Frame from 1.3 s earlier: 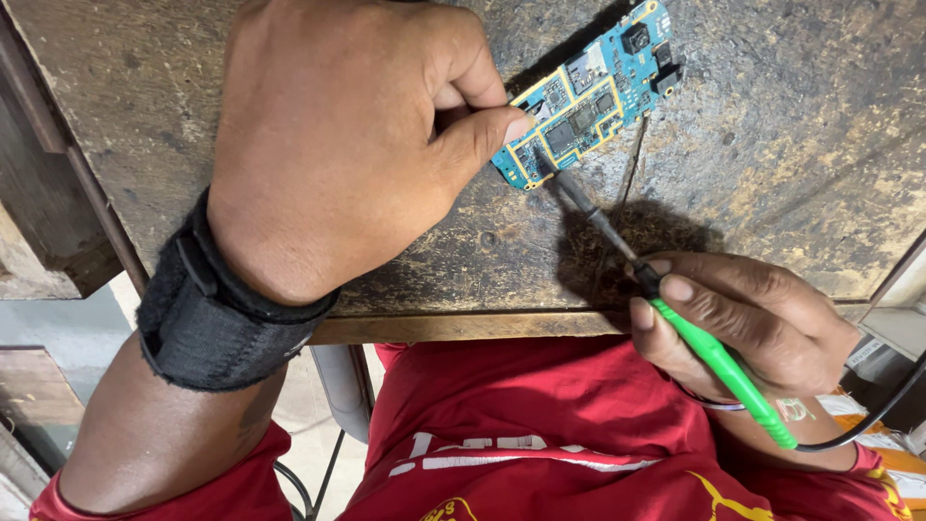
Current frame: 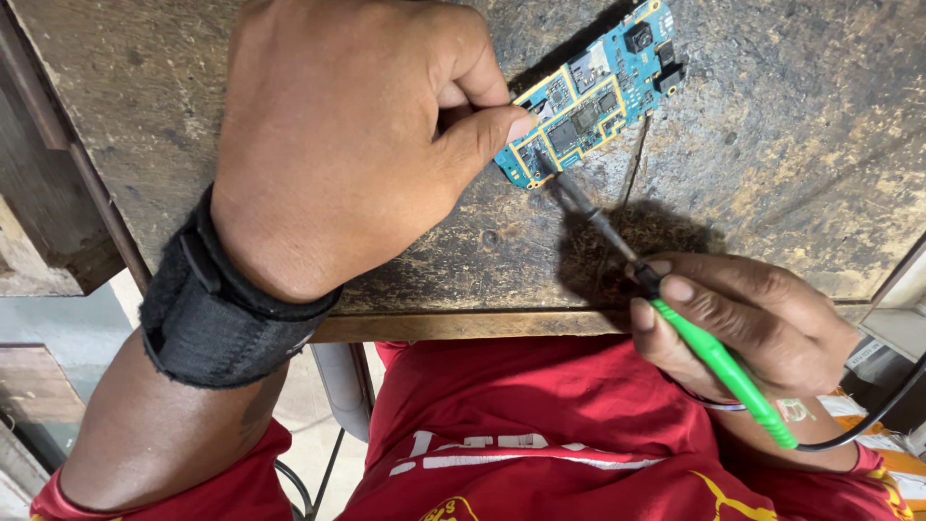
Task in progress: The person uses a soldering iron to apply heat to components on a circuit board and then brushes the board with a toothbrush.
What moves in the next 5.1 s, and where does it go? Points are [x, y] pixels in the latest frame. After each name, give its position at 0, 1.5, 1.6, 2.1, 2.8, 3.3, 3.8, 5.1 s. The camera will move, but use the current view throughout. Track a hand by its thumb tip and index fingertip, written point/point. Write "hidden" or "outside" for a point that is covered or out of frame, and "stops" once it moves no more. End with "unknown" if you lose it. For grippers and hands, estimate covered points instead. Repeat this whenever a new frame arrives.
green-handled soldering iron: [666, 307] [656, 310] [665, 308] [664, 303] [665, 305] [785, 278] [822, 279] hidden
blue phone circuit board: [589, 104] [588, 105] [587, 105] [585, 105] [586, 104] [573, 91] [554, 39] [501, 17]
left hand: [522, 123]/[483, 117] [519, 122]/[484, 116] [522, 123]/[482, 119] [520, 121]/[478, 115] [519, 124]/[480, 115] [512, 96]/[488, 85] [493, 35]/[455, 10] [445, 6]/[424, 2]
right hand: [634, 298]/[667, 281] [635, 302]/[669, 285] [634, 302]/[666, 283] [637, 297]/[671, 282] [641, 294]/[676, 283] [773, 297]/[824, 266] [834, 280]/[902, 288] unknown

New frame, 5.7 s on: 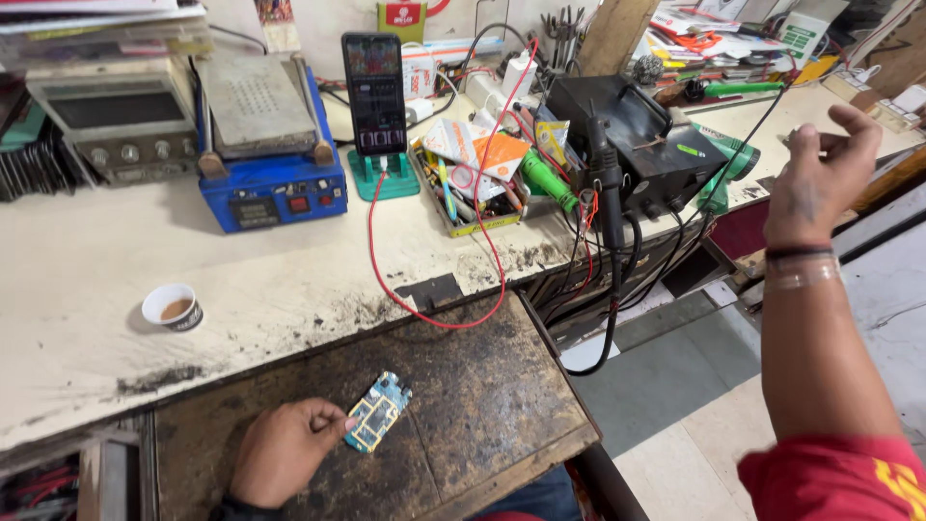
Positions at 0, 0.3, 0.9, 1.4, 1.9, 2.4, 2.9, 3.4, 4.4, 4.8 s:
blue phone circuit board: [378, 412] [382, 415] [393, 415] [392, 411] [388, 409] [390, 430] [388, 427] [382, 432] [390, 431] [393, 429]
blue and yellow-green toothbrush: [446, 188] [446, 188] [455, 188] [464, 189] [537, 212] [487, 452] [462, 452] [454, 440] [443, 422] [449, 415]
left hand: [352, 422]/[339, 428] [355, 428]/[345, 434] [370, 425]/[356, 425] [366, 423]/[356, 426] [363, 423]/[353, 427] [365, 440]/[360, 432] [368, 439]/[367, 431] [359, 439]/[361, 434] [367, 442]/[370, 434] [366, 441]/[370, 433]
right hand: [791, 134]/[816, 118] [656, 493]/[624, 475] [553, 394]/[542, 377] [469, 204]/[479, 188] [547, 233]/[535, 244] [505, 454]/[504, 449] [489, 452]/[470, 443] [490, 432]/[465, 432] [459, 420]/[453, 410] [465, 411]/[460, 406]

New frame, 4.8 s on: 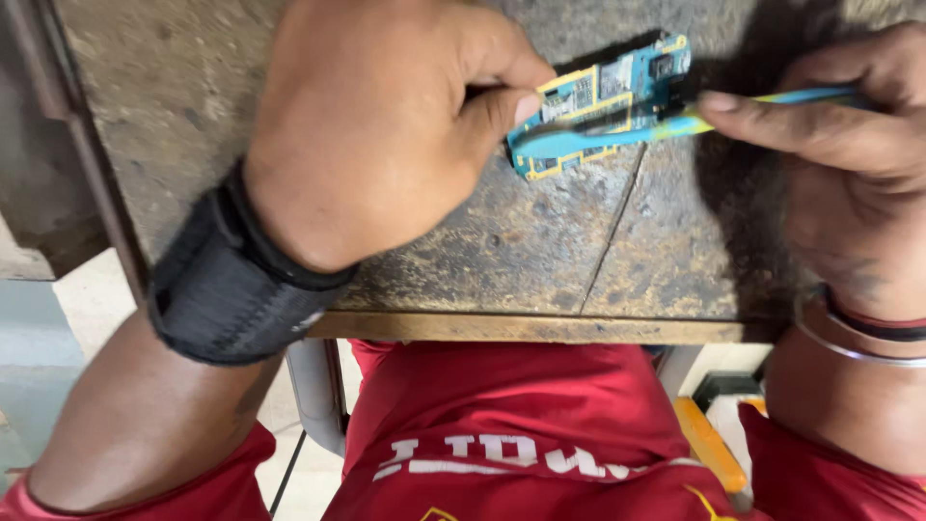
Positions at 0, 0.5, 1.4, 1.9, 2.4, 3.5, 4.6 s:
blue phone circuit board: [599, 107] [597, 110] [594, 99] [592, 103] [591, 113] [605, 113] [577, 100]
blue and yellow-green toothbrush: [683, 126] [689, 118] [713, 97] [731, 91] [671, 127] [701, 130] [715, 93]
left hand: [517, 94]/[536, 80] [524, 98]/[534, 88] [527, 88]/[547, 78] [524, 87]/[538, 78] [523, 88]/[537, 77] [541, 103]/[552, 89] [517, 86]/[529, 72]
right hand: [719, 138]/[721, 123] [734, 126]/[736, 114] [728, 146]/[732, 135] [730, 123]/[741, 108] [713, 115]/[713, 106] [740, 131]/[743, 112] [738, 115]/[743, 100]

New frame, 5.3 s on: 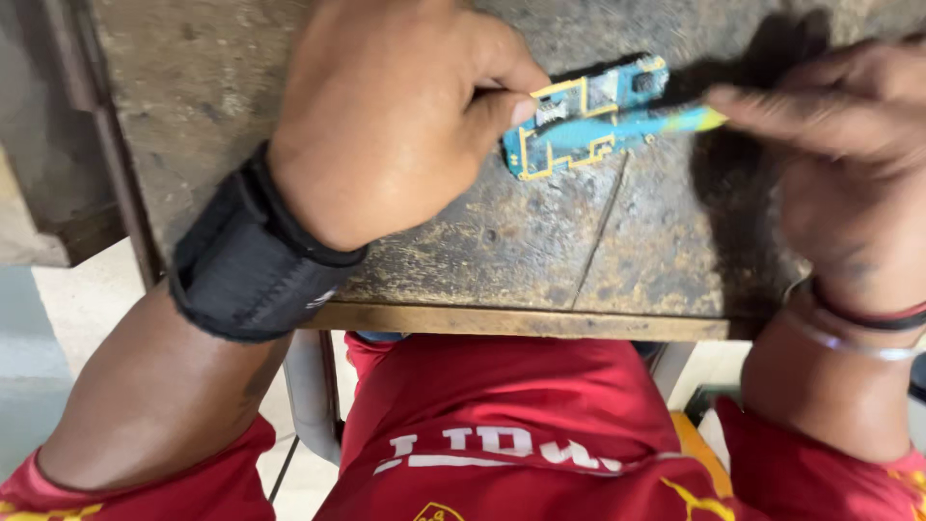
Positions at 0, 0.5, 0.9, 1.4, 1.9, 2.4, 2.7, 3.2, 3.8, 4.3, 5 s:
blue phone circuit board: [586, 119] [589, 121] [586, 119] [574, 119] [584, 119] [588, 116] [591, 119] [593, 113] [587, 124] [605, 149] [597, 168]
blue and yellow-green toothbrush: [696, 119] [657, 142] [653, 143] [663, 135] [676, 128] [660, 154] [689, 129] [670, 143] [687, 130] [762, 182] [707, 210]
left hand: [527, 93]/[537, 83] [529, 99]/[539, 86] [538, 100]/[554, 92] [515, 101]/[530, 92] [531, 98]/[539, 83] [531, 95]/[537, 82] [531, 94]/[543, 81] [531, 96]/[539, 85] [528, 96]/[545, 82] [542, 152]/[577, 91] [556, 215]/[686, 90]
right hand: [708, 126]/[682, 97] [742, 134]/[712, 119] [716, 125]/[702, 128] [756, 145]/[704, 123] [751, 157]/[702, 120] [731, 149]/[700, 124] [760, 157]/[711, 116] [759, 152]/[712, 122] [755, 154]/[703, 119] [802, 220]/[810, 192] [732, 250]/[720, 226]

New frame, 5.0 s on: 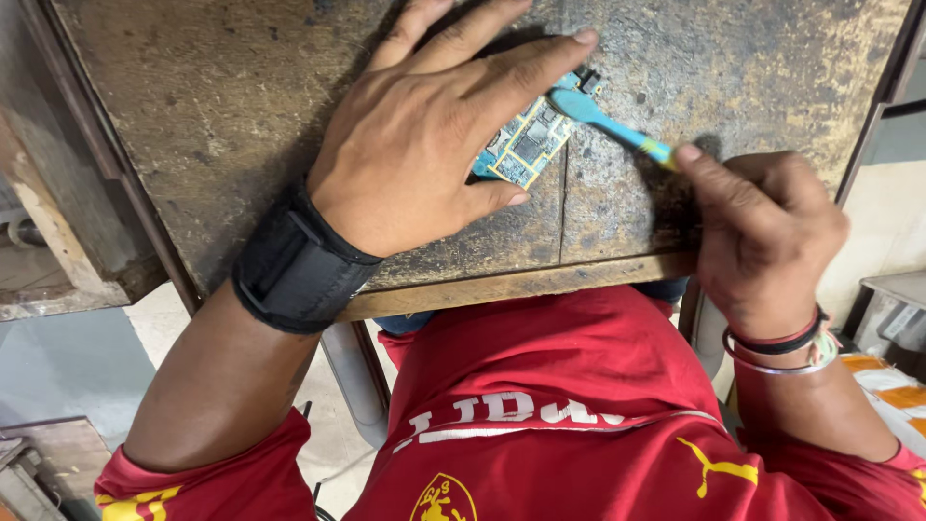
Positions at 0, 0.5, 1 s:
left hand: [515, 182]/[589, 41] [522, 188]/[577, 31] [512, 184]/[563, 37]
right hand: [704, 191]/[679, 168] [697, 188]/[669, 166] [685, 186]/[661, 163]

